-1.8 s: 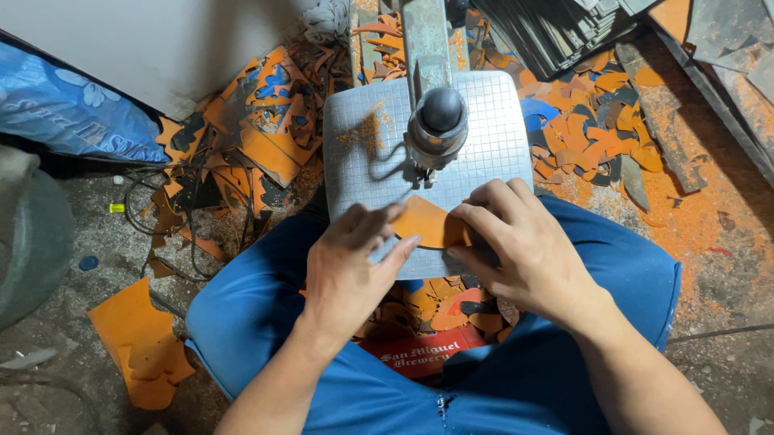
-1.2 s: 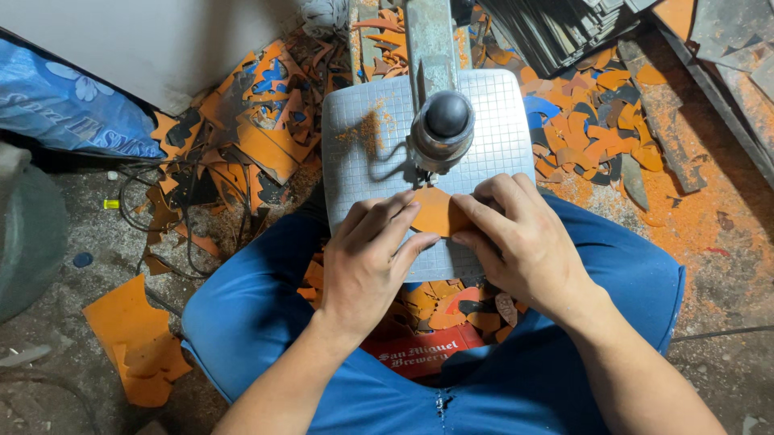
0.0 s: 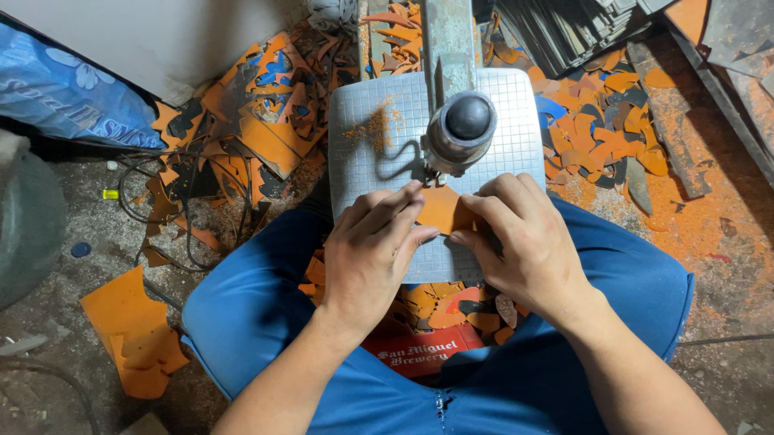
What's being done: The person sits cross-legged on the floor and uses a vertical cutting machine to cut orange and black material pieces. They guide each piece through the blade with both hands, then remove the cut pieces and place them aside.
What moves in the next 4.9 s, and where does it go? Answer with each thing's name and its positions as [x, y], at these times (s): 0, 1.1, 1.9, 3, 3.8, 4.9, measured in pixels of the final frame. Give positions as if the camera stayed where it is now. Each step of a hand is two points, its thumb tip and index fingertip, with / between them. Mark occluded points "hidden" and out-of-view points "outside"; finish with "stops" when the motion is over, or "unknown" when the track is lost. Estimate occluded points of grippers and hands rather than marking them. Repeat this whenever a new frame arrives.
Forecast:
flat orange material piece: [444, 210] [441, 210] [439, 209] [433, 200] [429, 193] [432, 185]
left hand: [432, 233]/[419, 199] [425, 230]/[416, 193] [420, 220]/[416, 196] [417, 211]/[416, 172] [415, 218]/[409, 190] [443, 214]/[414, 176]
right hand: [459, 237]/[465, 202] [449, 237]/[468, 211] [440, 233]/[465, 211] [429, 225]/[459, 211] [426, 218]/[456, 207] [440, 223]/[463, 205]

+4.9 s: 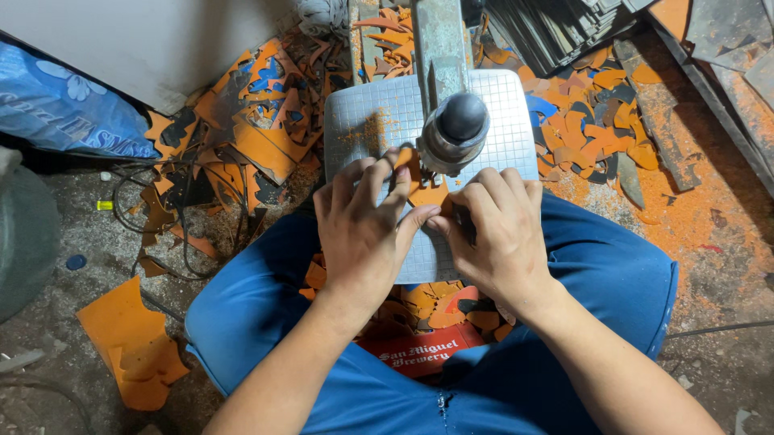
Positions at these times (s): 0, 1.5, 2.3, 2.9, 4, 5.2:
flat orange material piece: [423, 185] [420, 170] [421, 160] [419, 160] [419, 157] [415, 154]
left hand: [435, 213]/[405, 176] [424, 196]/[406, 152] [418, 189]/[404, 152] [418, 185]/[401, 151] [423, 203]/[410, 152] [416, 192]/[411, 146]
right hand: [432, 222]/[454, 204] [418, 213]/[447, 166] [414, 207]/[442, 158] [425, 215]/[454, 162] [482, 201]/[462, 175] [480, 193]/[465, 172]

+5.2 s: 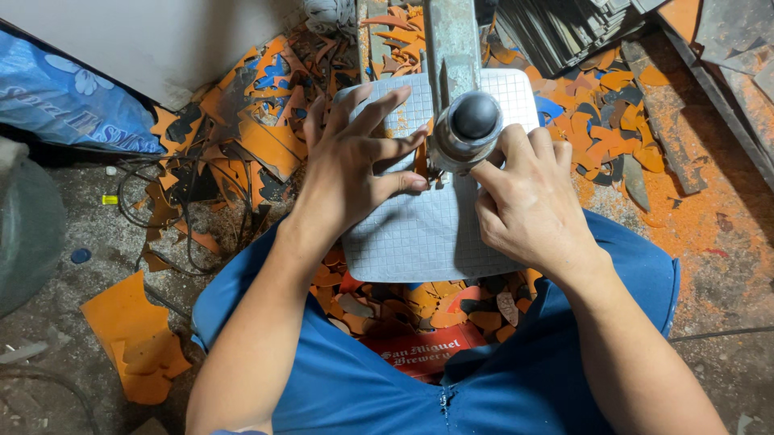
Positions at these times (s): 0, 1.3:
flat orange material piece: [423, 155] [403, 151]
left hand: [424, 192]/[419, 146] [379, 195]/[382, 172]
right hand: [487, 195]/[473, 173] [499, 200]/[510, 192]

